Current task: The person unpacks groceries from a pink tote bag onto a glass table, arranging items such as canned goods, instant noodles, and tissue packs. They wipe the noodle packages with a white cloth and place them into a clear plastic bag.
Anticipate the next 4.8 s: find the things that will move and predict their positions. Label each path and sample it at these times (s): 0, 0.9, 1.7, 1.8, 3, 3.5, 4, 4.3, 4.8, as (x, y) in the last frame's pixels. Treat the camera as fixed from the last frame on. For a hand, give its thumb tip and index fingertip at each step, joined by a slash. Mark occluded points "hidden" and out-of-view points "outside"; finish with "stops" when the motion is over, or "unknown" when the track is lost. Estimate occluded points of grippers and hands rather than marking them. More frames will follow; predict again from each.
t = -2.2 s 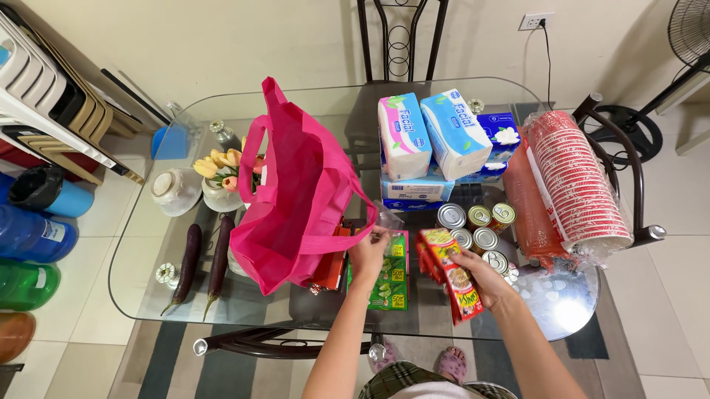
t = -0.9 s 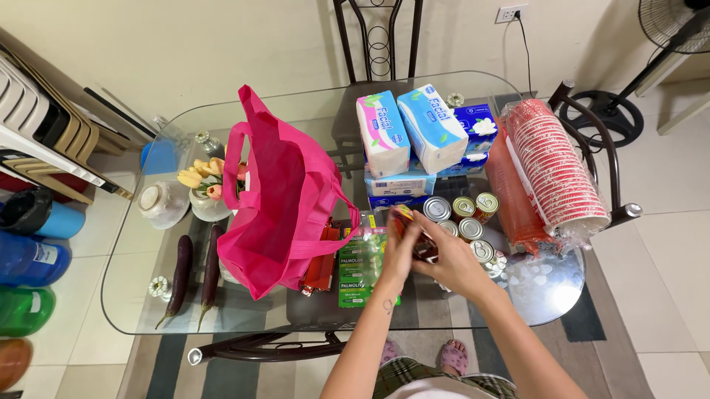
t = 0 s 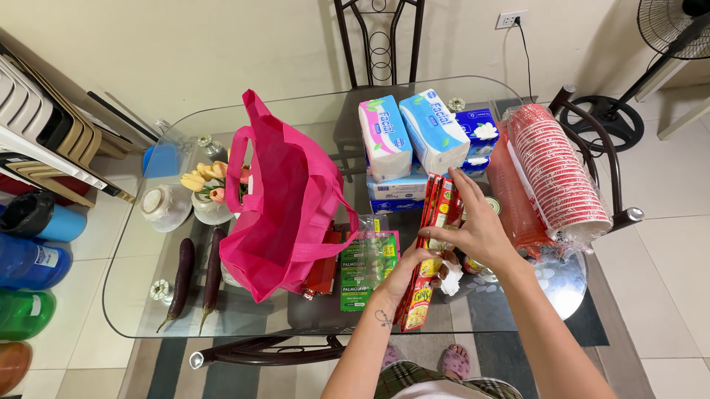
red seasoning sachet strips: (429, 250) (411, 240) (440, 240) (445, 247) (446, 259) (445, 276) (451, 272) (437, 251) (435, 253)
clear plastic bag: (373, 248) (373, 248) (373, 248) (373, 248) (376, 245) (383, 233) (407, 224) (413, 220) (415, 222)
left hand: (433, 254)/(448, 237) (401, 234)/(411, 196) (428, 233)/(428, 191) (427, 240)/(435, 199) (384, 244)/(375, 224) (384, 255)/(381, 252) (420, 237)/(420, 234) (422, 232)/(425, 231) (425, 243)/(423, 249)
right hand: (424, 232)/(452, 168) (426, 263)/(420, 198) (448, 226)/(440, 218) (447, 224)/(438, 220) (440, 238)/(436, 232) (437, 245)/(431, 255) (442, 249)/(457, 246) (438, 265)/(448, 251) (447, 267)/(452, 246)

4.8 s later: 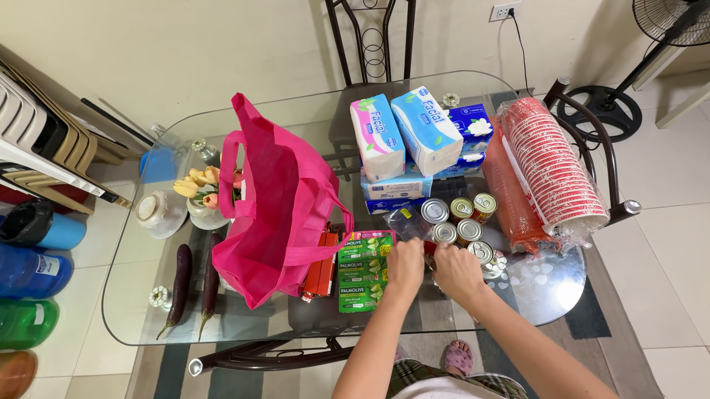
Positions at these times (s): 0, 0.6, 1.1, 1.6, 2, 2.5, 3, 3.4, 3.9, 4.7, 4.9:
red seasoning sachet strips: (429, 253) (449, 279) (447, 281) (440, 277) (452, 268) (461, 270) (443, 278) (423, 263) (421, 260) (464, 216) (465, 213)
clear plastic bag: (407, 223) (406, 218) (411, 219) (394, 212) (389, 207) (383, 216) (383, 208) (381, 202) (373, 198) (374, 208) (377, 203)
left hand: (419, 243)/(418, 249) (418, 245)/(420, 238) (426, 252)/(422, 244) (409, 234)/(405, 219) (420, 242)/(418, 223) (415, 240)/(410, 230) (416, 226)/(412, 219) (406, 227)/(403, 219) (398, 219)/(397, 209) (379, 207)/(388, 191) (388, 214)/(399, 195)
right hand: (442, 267)/(447, 244) (438, 243)/(438, 249) (442, 246)/(447, 243) (437, 246)/(435, 234) (452, 244)/(435, 246) (452, 245)/(434, 242) (436, 249)/(430, 241) (437, 238)/(435, 230) (429, 245)/(424, 237) (491, 218)/(478, 209) (489, 223)/(479, 207)

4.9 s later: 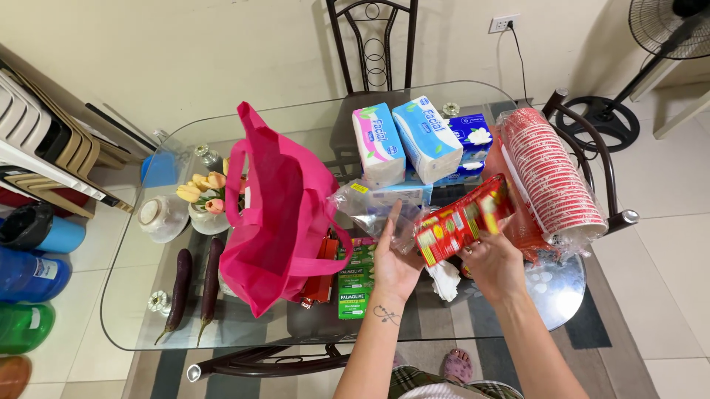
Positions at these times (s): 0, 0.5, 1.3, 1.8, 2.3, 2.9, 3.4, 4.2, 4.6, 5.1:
red seasoning sachet strips: (464, 221) (503, 223) (492, 240) (424, 241) (434, 239) (429, 236) (424, 243) (436, 246) (436, 252) (433, 246)
clear plastic bag: (377, 209) (381, 215) (370, 203) (382, 171) (355, 186) (358, 194) (361, 195) (364, 188) (365, 187) (360, 178)
left hand: (387, 221)/(399, 202) (388, 223)/(399, 203) (392, 209)/(403, 206) (401, 199)/(397, 194) (375, 201)/(388, 185) (395, 201)/(407, 204) (383, 202)/(404, 192) (366, 203)/(379, 193) (371, 204)/(389, 194) (391, 197)/(394, 187)
right hand: (487, 230)/(478, 214) (492, 229)/(485, 218) (438, 243)/(441, 243) (425, 251)/(442, 212) (442, 220)/(435, 217) (425, 230)/(440, 219) (429, 245)/(424, 217) (437, 228)/(434, 208) (433, 227)/(428, 203) (420, 228)/(420, 207)

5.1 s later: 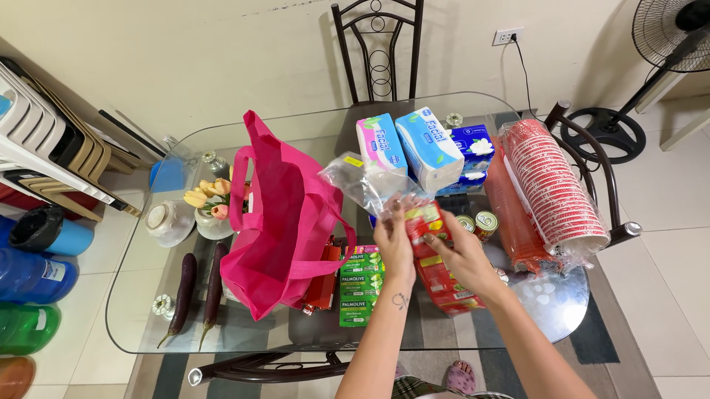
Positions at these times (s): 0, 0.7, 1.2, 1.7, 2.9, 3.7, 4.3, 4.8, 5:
red seasoning sachet strips: (439, 256) (434, 260) (434, 250) (433, 258) (442, 251) (423, 239) (412, 229) (404, 223) (410, 229)
clear plastic bag: (368, 186) (365, 195) (367, 188) (379, 186) (386, 186) (389, 198) (397, 210) (388, 209) (393, 216)
left hand: (398, 206)/(402, 196) (407, 204)/(411, 201) (430, 213)/(415, 195) (419, 206)/(414, 195) (429, 228)/(431, 212) (419, 219)/(424, 206) (411, 221)/(416, 212) (391, 212)/(402, 204) (391, 215)/(415, 205)
right hand: (427, 237)/(427, 217) (427, 245)/(429, 220) (442, 227)/(445, 208) (442, 236)/(431, 221) (450, 236)/(441, 235) (437, 247)/(431, 240) (451, 248)/(449, 240) (445, 250)/(441, 239) (445, 246)/(443, 228)

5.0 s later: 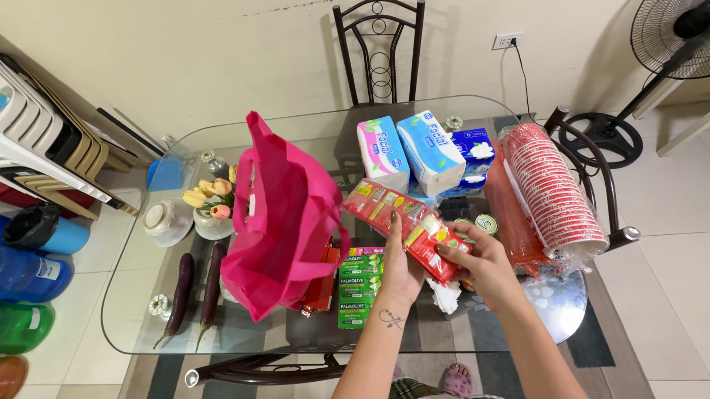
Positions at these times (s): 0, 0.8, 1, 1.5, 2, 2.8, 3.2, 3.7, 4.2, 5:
red seasoning sachet strips: (408, 229) (408, 268) (407, 276) (417, 275) (428, 289) (426, 282) (429, 265) (444, 264) (442, 262) (428, 259)
clear plastic bag: (392, 217) (405, 279) (403, 289) (411, 298) (428, 306) (420, 299) (423, 276) (437, 270) (437, 268) (421, 260)
left hand: (390, 215)/(413, 206) (406, 254)/(410, 247) (407, 249)/(410, 247) (415, 271)/(414, 267) (427, 281)/(426, 274) (437, 284)/(422, 280) (425, 259)/(422, 251) (428, 265)/(426, 265) (433, 263)/(429, 263) (423, 259)/(421, 263)
right hand: (444, 246)/(442, 229) (442, 220)/(423, 231) (427, 249)/(423, 244) (433, 247)/(436, 240) (432, 268)/(431, 250) (439, 254)/(432, 245) (443, 247)/(437, 246) (446, 267)/(449, 257) (440, 259)/(443, 243) (432, 263)/(430, 248)

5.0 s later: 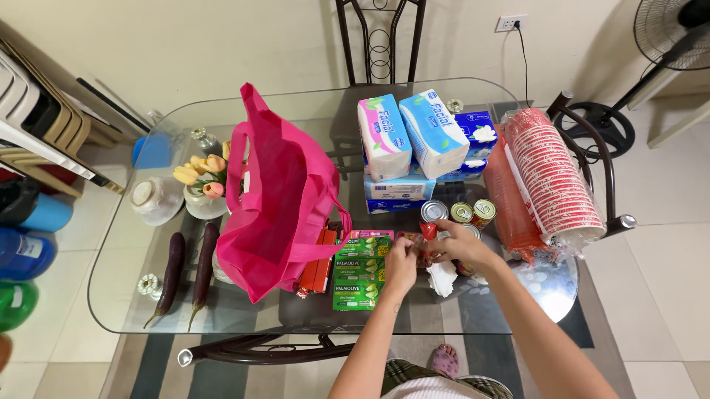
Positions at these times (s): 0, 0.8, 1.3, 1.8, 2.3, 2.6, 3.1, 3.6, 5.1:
red seasoning sachet strips: (423, 243) (416, 243) (415, 234) (402, 230) (398, 226) (374, 211) (381, 222) (384, 233) (383, 227)
clear plastic bag: (416, 244) (411, 243) (409, 234) (394, 219) (391, 210) (366, 199) (373, 205) (376, 214) (376, 206)
left hand: (417, 243)/(415, 247) (406, 242)/(403, 247) (414, 241)/(420, 244) (400, 219)/(406, 208) (411, 249)/(396, 200) (370, 204)/(377, 191) (352, 201)/(396, 197) (358, 207)/(395, 203) (345, 190)/(388, 191)
right hand: (428, 247)/(425, 232) (419, 237)/(420, 236) (428, 236)/(427, 229) (444, 279)/(437, 272) (428, 283)/(426, 276) (427, 255)/(428, 242) (412, 240)/(406, 221) (400, 239)/(398, 236) (387, 279)/(383, 252)

